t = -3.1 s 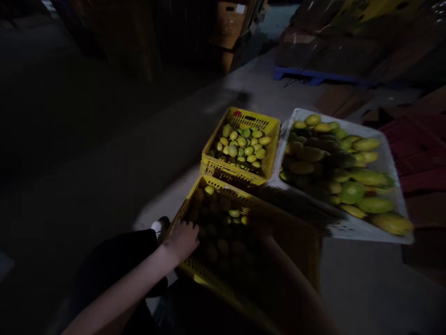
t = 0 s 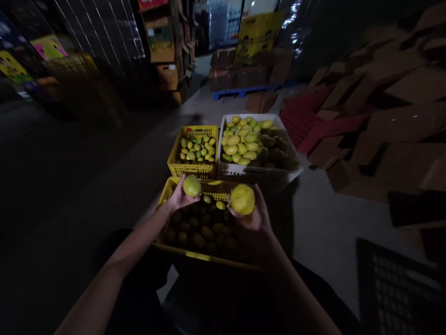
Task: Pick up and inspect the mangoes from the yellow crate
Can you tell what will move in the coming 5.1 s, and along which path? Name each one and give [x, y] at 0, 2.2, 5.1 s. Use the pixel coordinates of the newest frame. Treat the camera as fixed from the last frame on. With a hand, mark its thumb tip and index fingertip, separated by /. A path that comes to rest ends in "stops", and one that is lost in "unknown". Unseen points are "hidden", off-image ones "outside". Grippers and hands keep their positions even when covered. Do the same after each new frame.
green-yellow mango: [192, 186] [180, 190] [190, 195]
large yellow-green mango: [242, 199] [199, 192] [225, 204]
left hand: [190, 177]/[201, 187] [171, 177]/[181, 174] [185, 184]/[190, 182]
right hand: [252, 185]/[239, 187] [198, 196]/[208, 179] [230, 194]/[226, 195]

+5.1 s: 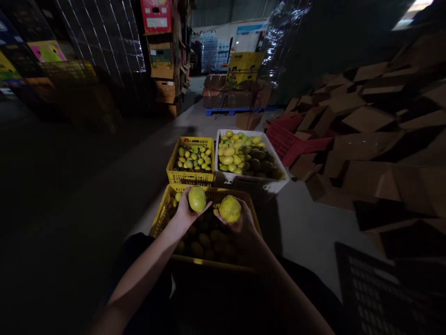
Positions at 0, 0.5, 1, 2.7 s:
green-yellow mango: [197, 199] [202, 200] hidden [195, 208]
large yellow-green mango: [230, 208] [230, 206] [224, 198] [229, 210]
right hand: [234, 199]/[231, 199] [240, 194]/[231, 197] [237, 188]/[225, 186] [235, 194]/[226, 198]

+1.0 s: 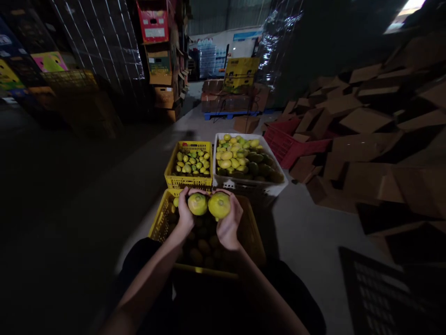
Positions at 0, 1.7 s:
large yellow-green mango: [219, 205] [224, 216]
right hand: [231, 194]/[220, 192] [229, 200]/[221, 205]

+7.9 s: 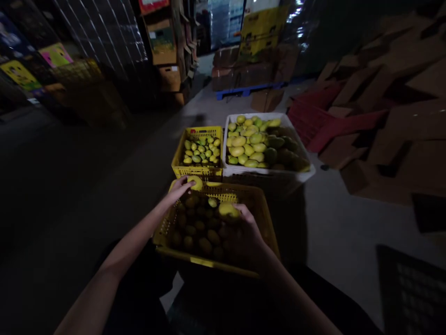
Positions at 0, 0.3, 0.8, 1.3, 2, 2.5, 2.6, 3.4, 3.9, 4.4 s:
large yellow mango: [229, 212] [220, 215] [230, 199] [230, 196] [227, 199] [226, 199] [226, 199] [218, 208] [224, 204] [224, 203]
small yellow-green mango: hidden [188, 196] [198, 185] [202, 187] [201, 197] [202, 198] [202, 199] [198, 198] stops
right hand: [231, 204]/[230, 205] [223, 205]/[217, 207] [244, 191]/[230, 192] [229, 191]/[224, 190] [217, 201]/[230, 184] [218, 201]/[227, 184] [218, 201]/[227, 185] [221, 191]/[212, 203] [230, 185]/[218, 193] [230, 190]/[222, 194]

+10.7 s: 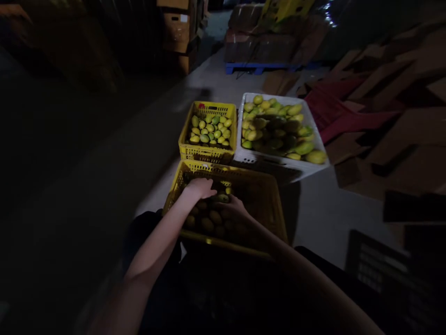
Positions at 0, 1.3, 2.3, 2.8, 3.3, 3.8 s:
ripe yellow mango: hidden hidden [250, 186] [246, 185] [234, 191] [223, 190]
greenish mango: hidden [242, 203] [275, 189] [276, 192] [261, 193] hidden
right hand: [217, 203]/[223, 199] [235, 213]/[248, 197] [264, 200]/[287, 181] [281, 194]/[276, 182] [268, 188]/[255, 184] unknown

